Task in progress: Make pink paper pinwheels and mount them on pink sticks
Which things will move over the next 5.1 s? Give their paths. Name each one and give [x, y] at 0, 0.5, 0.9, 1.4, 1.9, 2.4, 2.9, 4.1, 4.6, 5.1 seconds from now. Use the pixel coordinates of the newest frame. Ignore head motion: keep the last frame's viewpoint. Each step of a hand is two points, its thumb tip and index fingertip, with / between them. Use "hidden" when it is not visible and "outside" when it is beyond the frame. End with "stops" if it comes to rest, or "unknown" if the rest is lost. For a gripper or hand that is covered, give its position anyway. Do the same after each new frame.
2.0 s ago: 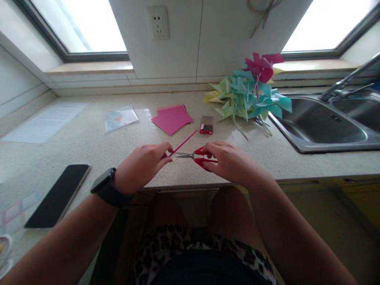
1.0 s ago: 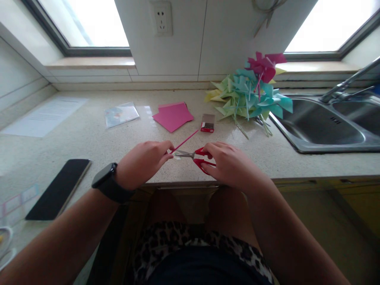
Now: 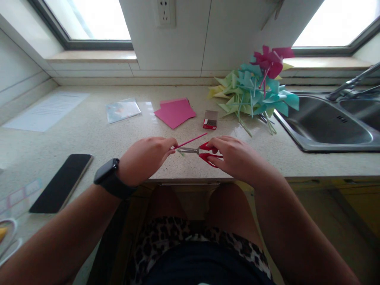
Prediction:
red-handled scissors: [201, 151] [198, 151] [197, 149] [195, 148] [195, 148] [194, 148] [195, 147] [215, 144] stops
thin pink stick: [181, 146] [182, 146] [181, 145] [180, 143] [180, 143] [180, 144] [180, 142] [190, 149] [192, 150] [195, 152]
small clear tape roll: [181, 154] [180, 155] [178, 153] [176, 152] [177, 152] [176, 151] [177, 150] hidden [164, 150] [164, 150]
left hand: [176, 150]/[176, 151] [178, 151]/[177, 151] [177, 150]/[178, 150] [176, 148]/[177, 148] [176, 147]/[177, 148] [175, 148]/[176, 147] [174, 147]/[175, 145] [192, 154]/[192, 150] [193, 158]/[194, 147] [193, 160]/[199, 151]
right hand: [206, 156]/[206, 150] [205, 155]/[206, 152] [202, 153]/[206, 152] [200, 151]/[205, 151] [199, 151]/[203, 150] [196, 152]/[200, 150] [198, 149]/[203, 150] [217, 146]/[219, 150] [190, 151]/[188, 154] [191, 154]/[193, 160]

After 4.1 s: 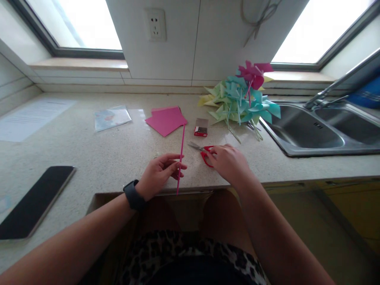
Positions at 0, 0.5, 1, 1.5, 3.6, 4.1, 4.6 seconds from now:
thin pink stick: [181, 158] [183, 158] [185, 160] [181, 166] [165, 140] stops
small clear tape roll: hidden [153, 160] [153, 160] [153, 160] [152, 157] [177, 145] [212, 138]
left hand: [182, 163]/[183, 158] [184, 167]/[184, 155] [183, 170]/[190, 159] [181, 172]/[188, 150] unknown
right hand: [208, 154]/[210, 157] [180, 160]/[179, 163] [181, 164]/[183, 169] [181, 165]/[179, 171] [158, 165]/[157, 147] [185, 152]/[186, 136] [216, 139]/[219, 133]

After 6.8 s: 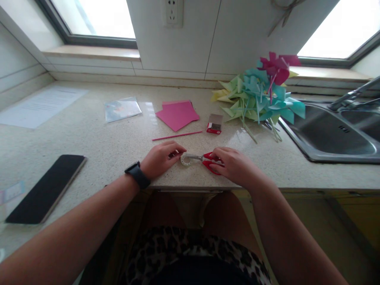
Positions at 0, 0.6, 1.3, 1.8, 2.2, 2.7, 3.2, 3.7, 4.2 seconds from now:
red-handled scissors: [205, 159] [207, 158] [215, 147] [215, 147] [215, 147] [215, 147] [215, 147] [215, 147] hidden
small clear tape roll: [186, 160] [186, 160] [186, 160] [186, 160] [185, 161] [191, 157] [205, 151] [226, 135] [228, 135]
left hand: [181, 155]/[186, 153] [179, 151]/[183, 148] [187, 153]/[185, 148] [183, 149]/[184, 146] [187, 157]/[187, 156] [189, 158]/[189, 154] [189, 159]/[190, 151] [181, 147]/[184, 147] [170, 138]/[173, 138]
right hand: [209, 164]/[213, 162] [213, 162]/[218, 162] [199, 154]/[196, 144] [218, 138]/[214, 137] [239, 134]/[235, 130] [194, 158]/[192, 156] [209, 151]/[208, 150] [231, 135]/[228, 136] [178, 129]/[177, 122]

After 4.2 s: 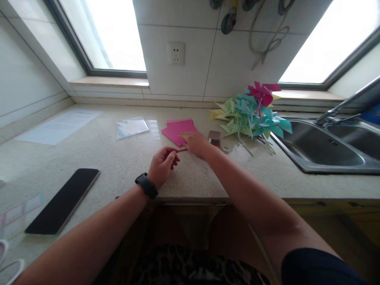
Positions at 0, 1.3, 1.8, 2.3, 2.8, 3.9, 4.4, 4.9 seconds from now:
red-handled scissors: hidden [218, 161] [230, 162] stops
pink square paper sheet: [179, 134] [196, 175] [197, 182] [197, 192] [207, 226] [219, 261] [215, 256] [211, 214]
left hand: [175, 152]/[178, 153] [185, 163]/[186, 163] [183, 169]/[186, 167] [183, 183]/[185, 181] [197, 221]/[198, 219] [192, 242]/[189, 216] [198, 231]/[199, 221] [194, 194]/[196, 189]
right hand: [181, 144]/[180, 138] [220, 177]/[215, 168] [236, 177]/[232, 167] [207, 209]/[200, 203] [223, 211]/[220, 213] [228, 238]/[226, 228] [220, 229]/[216, 222] [218, 199]/[214, 199]

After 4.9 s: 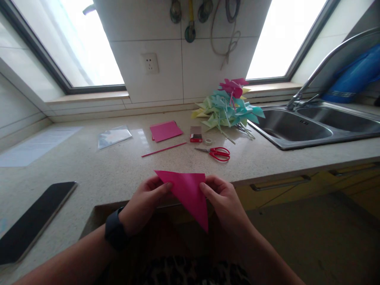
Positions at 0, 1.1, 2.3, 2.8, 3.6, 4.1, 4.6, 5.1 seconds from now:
pink square paper sheet: [189, 194] [189, 200] stops
left hand: [174, 182]/[178, 178] [174, 194]/[177, 191] [169, 190]/[173, 186] [170, 191]/[171, 189] [170, 194]/[168, 195] stops
right hand: [198, 182]/[197, 185] [201, 189]/[200, 189] [199, 188]/[199, 188] [201, 185]/[200, 192] [201, 186]/[200, 193] [203, 186]/[202, 195] [203, 185]/[202, 195] [202, 186]/[204, 199]

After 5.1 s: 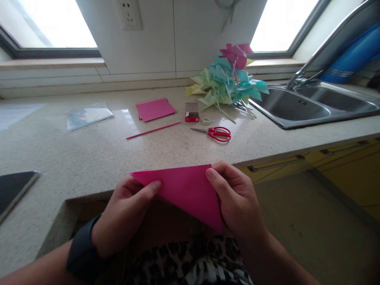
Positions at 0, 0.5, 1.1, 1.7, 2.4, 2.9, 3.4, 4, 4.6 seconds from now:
pink square paper sheet: [187, 191] [187, 191] [187, 191] [189, 191] [197, 191] [184, 232] [180, 224] stops
left hand: [164, 181]/[163, 180] [164, 181]/[162, 182] [164, 181]/[163, 181] [165, 183]/[164, 180] [149, 170]/[156, 158] [181, 208]/[183, 206] [178, 199]/[177, 204] stops
right hand: [206, 169]/[207, 185] [206, 169]/[209, 185] [206, 167]/[209, 185] [207, 167]/[210, 185] [214, 170]/[215, 185] [188, 213]/[191, 222] [185, 204]/[185, 195] [185, 204]/[181, 201] [185, 205]/[181, 204]

